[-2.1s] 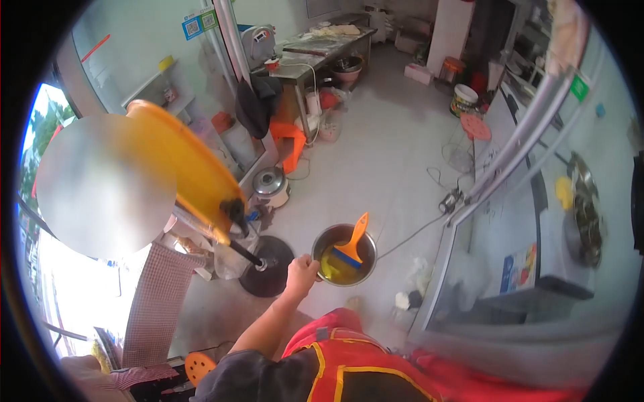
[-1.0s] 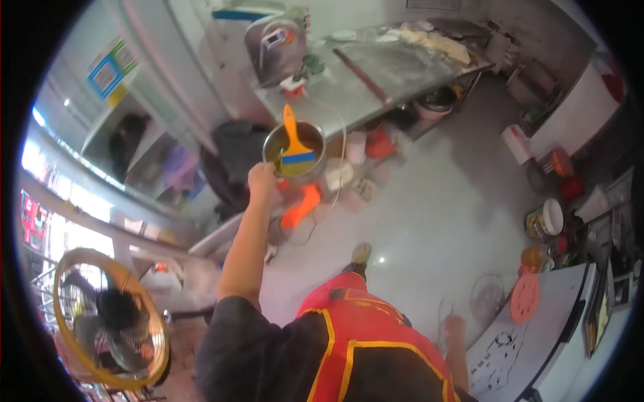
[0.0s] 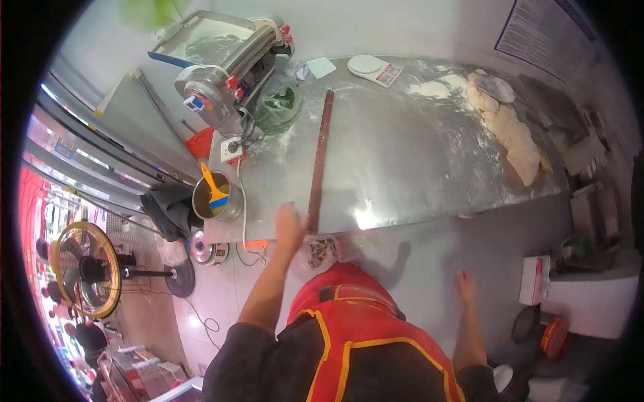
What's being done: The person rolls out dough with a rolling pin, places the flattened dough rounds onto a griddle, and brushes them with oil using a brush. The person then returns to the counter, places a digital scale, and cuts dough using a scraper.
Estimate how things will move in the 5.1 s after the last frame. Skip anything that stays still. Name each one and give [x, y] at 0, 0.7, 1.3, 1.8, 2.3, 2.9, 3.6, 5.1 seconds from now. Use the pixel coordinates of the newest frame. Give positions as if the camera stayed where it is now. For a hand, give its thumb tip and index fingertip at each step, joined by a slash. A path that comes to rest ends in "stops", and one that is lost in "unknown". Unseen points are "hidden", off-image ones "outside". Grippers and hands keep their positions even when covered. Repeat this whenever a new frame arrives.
white digital kitchen scale: [373, 69] [373, 69] [373, 69] [373, 69] [371, 71] [376, 99] [351, 154] [353, 159]
left hand: [298, 215]/[286, 203] [343, 154]/[330, 141] [399, 146]/[385, 134] [398, 147]/[383, 136] [397, 150]/[380, 140] [390, 147]/[371, 139] [354, 179]/[339, 178] [451, 129]/[440, 123]
right hand: [457, 274]/[457, 275] [486, 190]/[489, 182] [436, 110]/[434, 99] [441, 129]/[434, 116] [384, 80]/[379, 77] [394, 98]/[390, 97] [376, 159]/[372, 144] [509, 128]/[515, 123]

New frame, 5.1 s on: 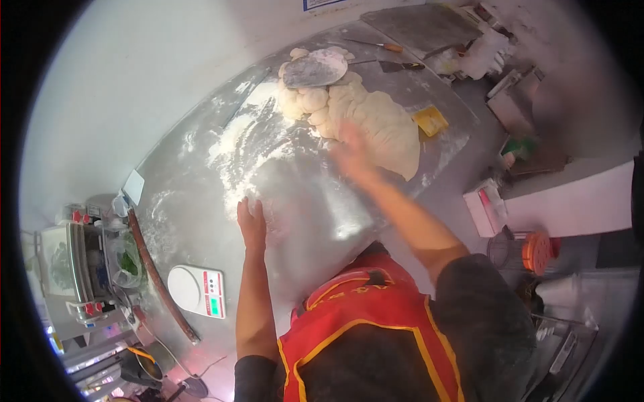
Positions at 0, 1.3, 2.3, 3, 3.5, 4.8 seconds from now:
yellow dough scraper: [430, 122] [383, 142] [438, 178] [358, 176] [398, 192] [400, 175]
cut piece of dough: hidden [390, 163] [402, 163] [284, 187] [264, 170] [299, 175]
left hand: [257, 202]/[246, 196] [409, 177]/[404, 161] [401, 175]/[381, 147] [289, 191]/[261, 188] [266, 162]/[249, 155] [305, 189]/[283, 168]
right hand: [332, 150]/[344, 126] [403, 142]/[395, 135] [447, 175]/[447, 161] [365, 174]/[372, 150] [409, 193]/[424, 173] [406, 195]/[410, 184]

